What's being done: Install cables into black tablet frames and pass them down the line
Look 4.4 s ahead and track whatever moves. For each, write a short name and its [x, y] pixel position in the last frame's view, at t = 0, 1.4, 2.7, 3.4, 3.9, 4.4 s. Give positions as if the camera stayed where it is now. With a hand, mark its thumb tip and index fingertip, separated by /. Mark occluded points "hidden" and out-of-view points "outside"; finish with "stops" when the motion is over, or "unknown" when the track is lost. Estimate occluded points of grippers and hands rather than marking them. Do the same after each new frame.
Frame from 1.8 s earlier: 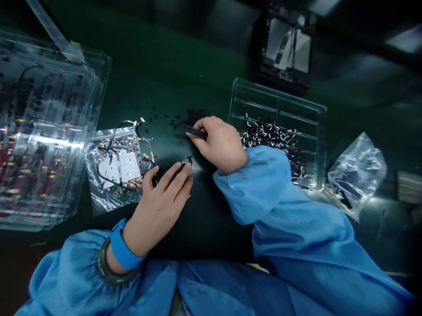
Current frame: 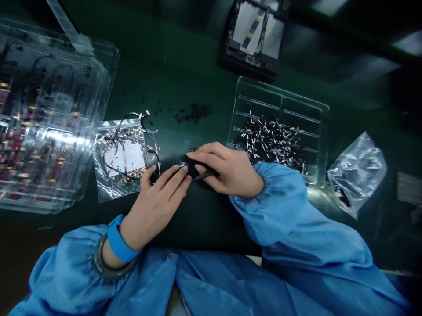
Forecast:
black tweezers: [203, 176] [197, 122] [201, 130] [204, 124] [210, 130] [207, 134]
left hand: [182, 192]/[190, 180] [174, 183]/[183, 175] [175, 184]/[184, 175] stops
right hand: [198, 168]/[186, 156] [199, 128]/[196, 126] [206, 134]/[197, 128] [207, 131]/[205, 130] [204, 136]/[203, 129] [207, 138]/[203, 134]

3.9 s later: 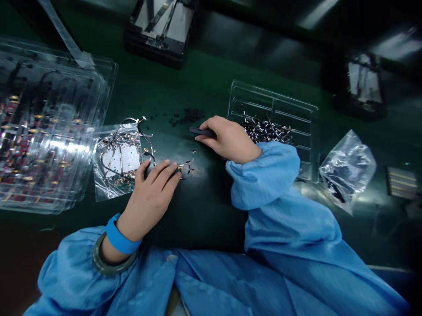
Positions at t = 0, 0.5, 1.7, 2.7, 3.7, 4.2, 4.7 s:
black tweezers: [203, 133] [200, 137] [184, 190] [314, 199] [386, 207] [373, 192] [393, 207]
black tablet frame: [162, 23] [162, 23] [162, 23] outside hidden hidden hidden
left hand: [171, 184]/[181, 175] [171, 185]/[182, 173] [167, 189]/[182, 175] outside unknown
right hand: [198, 138]/[197, 132] [201, 140]/[197, 137] [188, 179]/[179, 170] [305, 189]/[301, 184] [365, 188]/[361, 190] [354, 176]/[353, 179] [376, 189]/[352, 188]

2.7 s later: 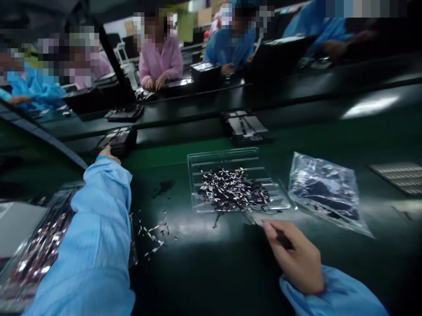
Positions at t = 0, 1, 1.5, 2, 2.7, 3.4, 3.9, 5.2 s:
black tweezers: [280, 235] [379, 225] [359, 210] [341, 226] [224, 237] [232, 233] [246, 235] [232, 232]
black tablet frame: [117, 140] hidden hidden hidden [206, 301] stops
right hand: [267, 227]/[262, 222] [336, 209]/[344, 211] [325, 198]/[331, 201] [307, 212]/[306, 215] [210, 237]/[214, 238] [208, 240]/[216, 240] [217, 237]/[222, 240] [214, 234]/[211, 239]

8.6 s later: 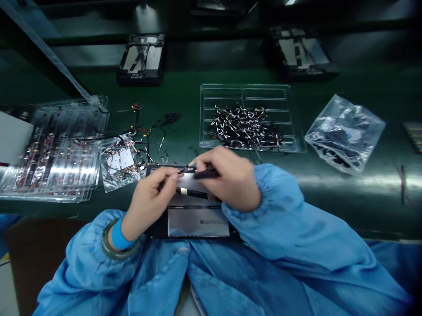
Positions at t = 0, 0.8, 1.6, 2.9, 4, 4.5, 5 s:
black tweezers: [206, 174] [223, 152] [193, 192] [210, 194] hidden hidden hidden
long black flex cable: [184, 169] [189, 161] [173, 179] [195, 170] [212, 170] [212, 170] [217, 170]
left hand: [178, 176]/[183, 177] [187, 174]/[190, 177] [167, 175]/[167, 177] [147, 184]/[156, 174] [190, 183]/[204, 176] stops
right hand: [200, 166]/[196, 171] [197, 147]/[190, 152] [180, 183]/[181, 190] [213, 182]/[206, 175] [228, 186]/[217, 178] [227, 186]/[217, 178] [246, 190]/[231, 181]

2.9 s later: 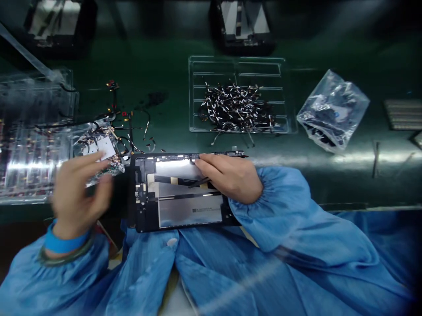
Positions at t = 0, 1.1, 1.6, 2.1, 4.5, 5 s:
black tablet frame: [185, 191] [189, 190] [189, 190] [191, 192] outside outside
black tablet frame: [243, 24] [243, 24] [243, 24] [243, 24] [243, 24] [190, 28]
long black flex cable: [185, 157] [203, 157] [203, 156] [208, 155] hidden hidden
left hand: [130, 177]/[139, 164] [180, 172]/[195, 164] [179, 172]/[195, 163] [180, 171]/[194, 166] [121, 128]/[124, 120] [127, 127]/[133, 127]
right hand: [204, 169]/[196, 162] [219, 172]/[208, 164] [219, 172]/[208, 164] [238, 176]/[223, 166] outside unknown

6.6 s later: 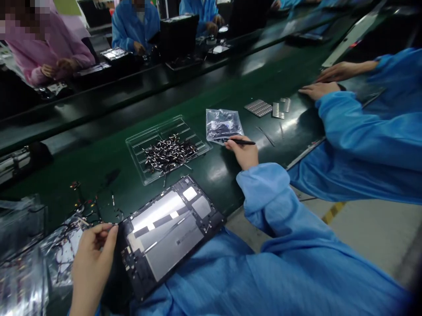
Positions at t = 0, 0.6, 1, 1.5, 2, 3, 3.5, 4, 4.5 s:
black tweezers: [240, 142] [238, 141] [236, 141] [210, 151] [151, 192] [169, 186] [171, 179] [169, 180] [176, 172]
left hand: [118, 227]/[110, 225] [115, 218]/[111, 220] [115, 219]/[111, 221] unknown
right hand: [228, 140]/[231, 139] [225, 140]/[226, 139] [223, 140]/[223, 139] [196, 153]/[198, 154] [141, 196]/[147, 198] [156, 195]/[159, 197] [157, 188]/[162, 191] [156, 189]/[162, 190] [164, 179]/[166, 187]

